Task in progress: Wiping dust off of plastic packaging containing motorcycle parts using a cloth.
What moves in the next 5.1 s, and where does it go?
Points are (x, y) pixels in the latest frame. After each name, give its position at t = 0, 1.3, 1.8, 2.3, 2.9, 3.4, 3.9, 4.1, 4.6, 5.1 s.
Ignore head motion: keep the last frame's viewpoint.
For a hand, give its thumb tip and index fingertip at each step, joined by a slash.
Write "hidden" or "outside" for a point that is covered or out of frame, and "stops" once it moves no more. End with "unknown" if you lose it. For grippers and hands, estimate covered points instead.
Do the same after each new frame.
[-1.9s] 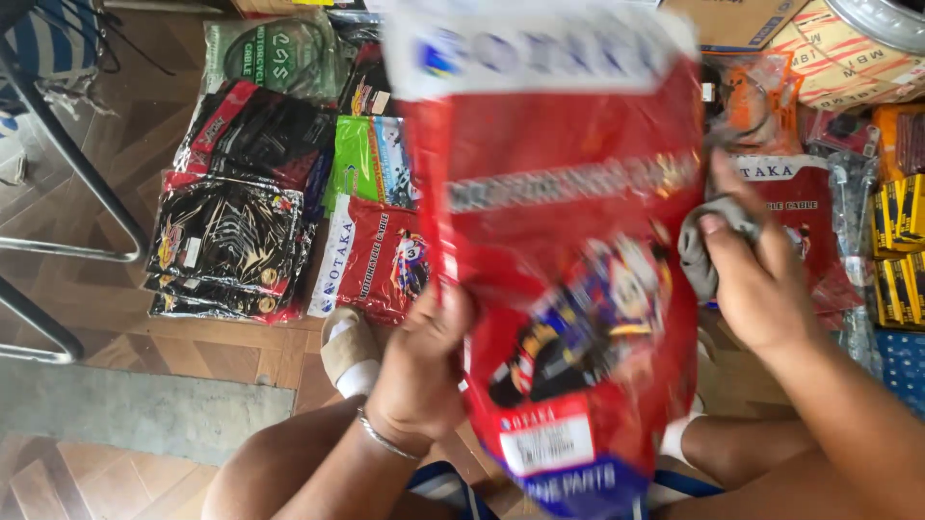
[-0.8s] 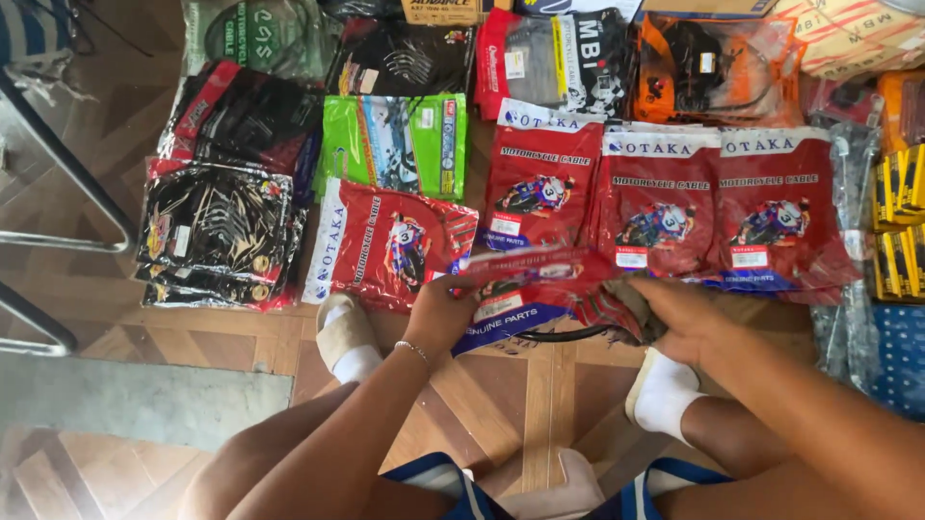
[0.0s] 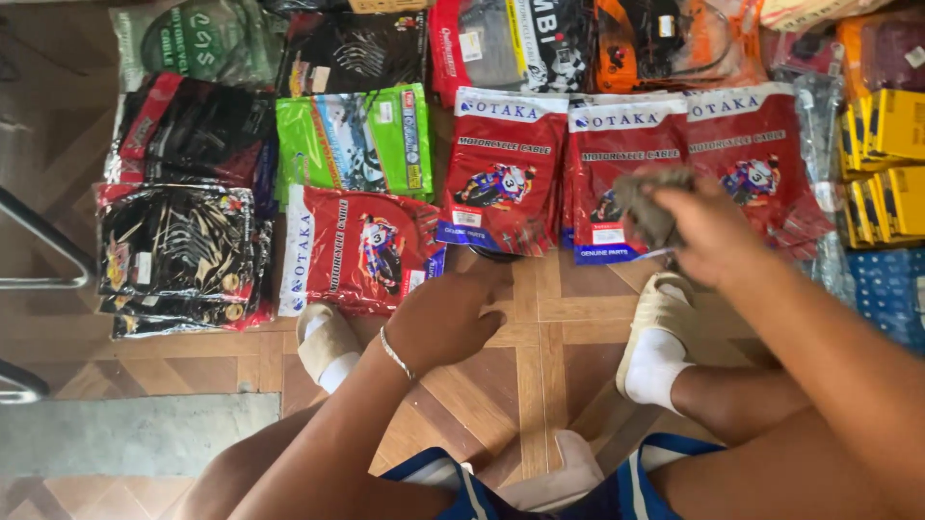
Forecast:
grey cloth: (649, 207) (602, 254) (605, 242) (684, 153) (679, 380) (682, 390) (774, 336) (578, 427) (735, 246) (602, 475)
stack of red Otaka cable packets: (624, 173) (619, 151) (611, 143) (731, 91) (560, 422) outside (549, 490) (484, 406) outside (793, 517)
left hand: (499, 317)/(506, 276) (475, 333)/(484, 284) (483, 345)/(493, 289) (530, 339)/(530, 303) (403, 364)/(441, 290) (321, 372)/(370, 361) (452, 376)/(448, 322) (435, 360)/(436, 325) (587, 462)/(598, 385) (592, 486)/(611, 450)
right hand: (651, 188)/(637, 175) (611, 234)/(600, 231) (619, 219)/(608, 221) (707, 117)/(694, 109) (686, 319)/(672, 325) (650, 380)/(642, 372) (762, 332)/(771, 248) (580, 502)/(559, 419) (667, 329)/(710, 229) outside/(567, 489)

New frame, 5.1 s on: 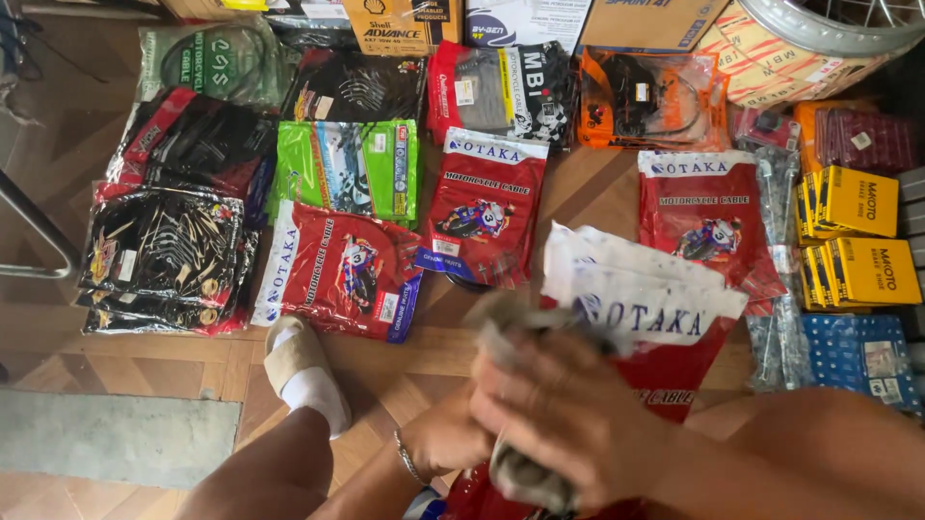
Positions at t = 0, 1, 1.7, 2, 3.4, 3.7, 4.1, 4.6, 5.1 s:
grey cloth: (523, 397) (543, 336) (586, 276) (602, 270) (563, 313) (537, 357) (649, 268) (666, 262) (829, 173)
stack of red Otaka cable packets: (629, 368) (446, 269) (427, 257) (562, 372) (558, 371) (515, 320) (461, 269) (478, 283) (349, 254)
left hand: (530, 444)/(550, 416) (379, 292)/(389, 262) (359, 300)/(382, 259) (521, 418)/(541, 385) (525, 400)/(541, 380) (460, 338)/(478, 306) (374, 351)/(395, 284) (392, 312)/(403, 289) (329, 277)/(320, 250)
right hand: (519, 457)/(490, 400) (529, 402)/(521, 308) (554, 329)/(569, 241) (559, 325)/(588, 230) (542, 354)/(548, 278) (529, 404)/(507, 339) (613, 278)/(644, 201) (628, 264)/(641, 257) (800, 154)/(825, 143)

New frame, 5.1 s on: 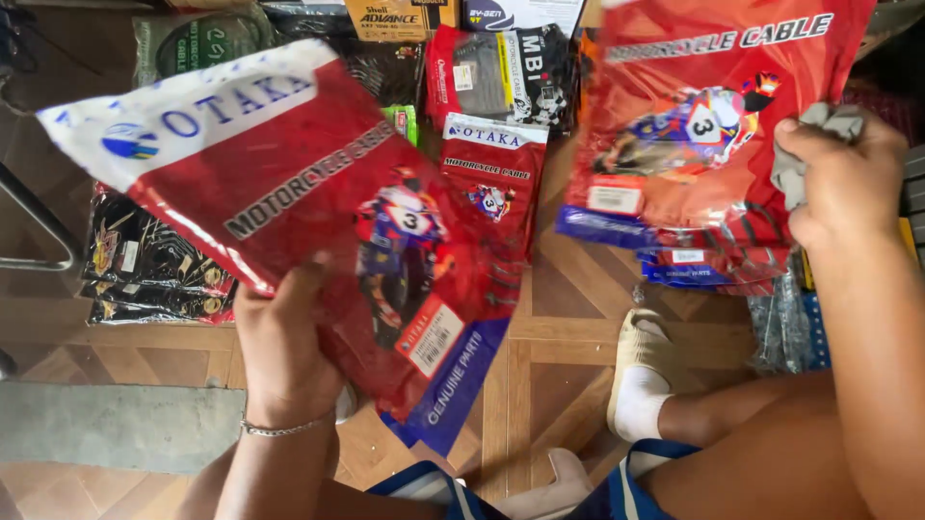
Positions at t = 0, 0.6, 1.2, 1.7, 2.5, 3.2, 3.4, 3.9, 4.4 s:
grey cloth: (809, 152) (734, 204) (714, 148) (474, 333) (638, 199) (553, 268) (557, 270) (527, 302) (484, 330)
stack of red Otaka cable packets: (340, 238) (345, 247) (408, 253) (407, 229) (554, 338) (534, 313) (500, 288) (420, 230) (422, 246)
red Otaka cable packet: (701, 108) (664, 185) (601, 180) stops
left hand: (320, 262)/(310, 235) (305, 257)/(295, 226) (362, 256)/(367, 233) (334, 250)/(370, 222) (507, 381)/(520, 370) (482, 356)/(503, 315) (447, 332)/(467, 277) (322, 272)/(345, 228) (349, 272)/(374, 240)
right hand: (781, 134)/(805, 122) (719, 183)/(731, 178) (724, 135)/(730, 109) (484, 432)/(457, 365) (611, 185)/(620, 120) (536, 293)/(554, 204) (562, 269)/(566, 197) (510, 373)/(503, 324) (483, 424)/(459, 381)

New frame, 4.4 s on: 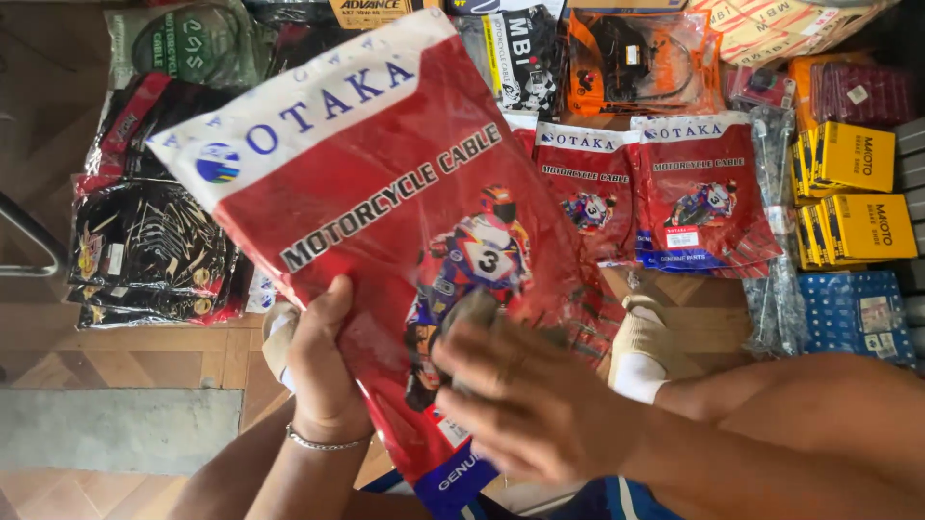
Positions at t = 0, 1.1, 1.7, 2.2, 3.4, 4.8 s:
grey cloth: (477, 339) (508, 291) (533, 289) (504, 312) (581, 240) (681, 214)
stack of red Otaka cable packets: (412, 253) (585, 361) (411, 246) (394, 226) (534, 341) (380, 255)
left hand: (336, 283)/(362, 248) (522, 430)/(542, 377) (385, 291)/(380, 255) (355, 283)/(359, 240) (496, 376)/(514, 333) (375, 266)/(363, 242)
right hand: (478, 436)/(451, 394) (491, 397)/(468, 338) (525, 314)/(522, 242) (489, 362)/(475, 295) (539, 275)/(540, 211) (657, 215)/(662, 206)

